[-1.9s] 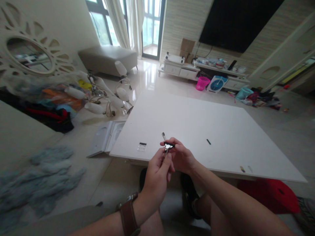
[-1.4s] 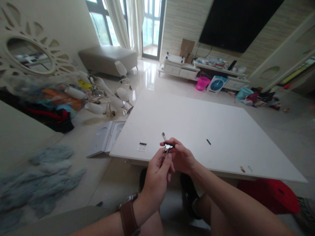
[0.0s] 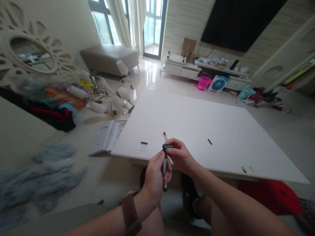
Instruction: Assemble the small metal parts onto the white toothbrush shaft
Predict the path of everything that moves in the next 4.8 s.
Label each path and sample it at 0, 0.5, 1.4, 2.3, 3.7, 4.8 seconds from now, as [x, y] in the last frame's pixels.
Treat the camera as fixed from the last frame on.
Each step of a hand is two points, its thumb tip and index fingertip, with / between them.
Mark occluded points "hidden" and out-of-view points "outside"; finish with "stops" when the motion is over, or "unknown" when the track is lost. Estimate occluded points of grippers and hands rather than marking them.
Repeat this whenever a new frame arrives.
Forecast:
green and black razor blade cartridge: [167, 147] [164, 148] [163, 150] stops
left hand: [166, 151]/[169, 162] [167, 152]/[167, 155] [167, 154]/[167, 152] [166, 157]/[164, 153] stops
right hand: [165, 151]/[167, 146] [162, 153]/[164, 149] [162, 153]/[161, 149] stops

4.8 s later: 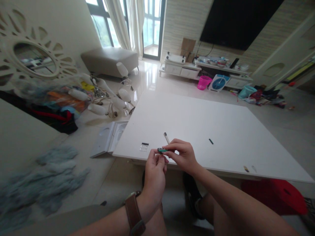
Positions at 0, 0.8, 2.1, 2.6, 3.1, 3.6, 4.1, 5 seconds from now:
gray and black razor handle: hidden [160, 158] [165, 156] [180, 143] stops
green and black razor blade cartridge: [163, 151] [167, 139] [168, 141] [175, 167] [176, 164] [172, 164] [170, 156] [165, 146]
white toothbrush with dark bristles: [168, 142] [168, 142] [168, 142] [168, 142] [168, 142] [168, 142] [165, 140] [181, 144]
left hand: [165, 153]/[164, 154] [165, 154]/[166, 155] [175, 161]/[175, 163] [174, 160]/[175, 164] [177, 158]/[175, 160] [172, 159]/[172, 156] [172, 160]/[170, 154] [169, 149]/[165, 146]
right hand: [164, 153]/[162, 150] [168, 143]/[167, 142] [165, 144]/[164, 143] [177, 133]/[177, 134] [178, 136]/[177, 136] [173, 137]/[173, 137] [165, 141]/[163, 142] [166, 143]/[162, 144]

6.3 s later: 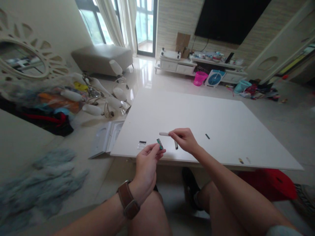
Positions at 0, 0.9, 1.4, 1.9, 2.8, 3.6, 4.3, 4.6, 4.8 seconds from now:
white toothbrush with dark bristles: [172, 135] [173, 142] [173, 140] [174, 137] [174, 140] [174, 141] [172, 146] [172, 146] [175, 141]
right hand: [169, 135]/[172, 142] [167, 139]/[173, 146] [166, 138]/[172, 145] [166, 138]/[174, 147] [166, 138]/[175, 147] [166, 140]/[176, 148] [167, 144]/[179, 150] [167, 144]/[179, 150] [167, 141]/[177, 148]

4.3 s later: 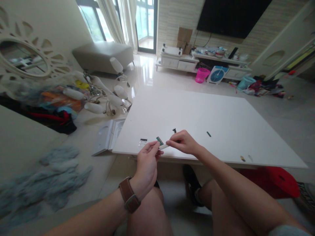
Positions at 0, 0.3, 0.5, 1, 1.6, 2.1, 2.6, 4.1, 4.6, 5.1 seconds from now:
white toothbrush with dark bristles: [171, 143] [170, 143] [173, 138] [173, 137] [173, 137] [170, 142] [172, 135] [178, 132] [180, 132] [180, 129]
left hand: [162, 142]/[159, 143] [162, 142]/[159, 143] [163, 141]/[160, 142] [164, 142]/[160, 142] [163, 141]/[159, 142] [162, 141]/[159, 142] [163, 141]/[160, 142] [163, 144]/[160, 147] [161, 145]/[160, 150] [161, 145]/[160, 150]
right hand: [167, 141]/[180, 147] [167, 141]/[179, 147] [167, 138]/[178, 145] [168, 136]/[173, 144] [168, 136]/[173, 145] [167, 139]/[176, 147] [167, 134]/[171, 143] [176, 120]/[179, 134] [176, 122]/[181, 133] [178, 120]/[179, 133]

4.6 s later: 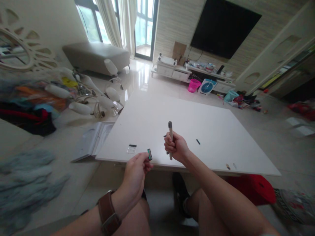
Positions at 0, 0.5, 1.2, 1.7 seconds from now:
white toothbrush with dark bristles: [171, 140] [170, 136] [159, 146] [163, 143]
left hand: [150, 153]/[149, 158] [151, 153]/[149, 158] [154, 150]/[152, 151] [154, 150]/[151, 151]
right hand: [167, 129]/[171, 140] [169, 127]/[169, 140] [156, 143]/[161, 153] [159, 140]/[162, 150]

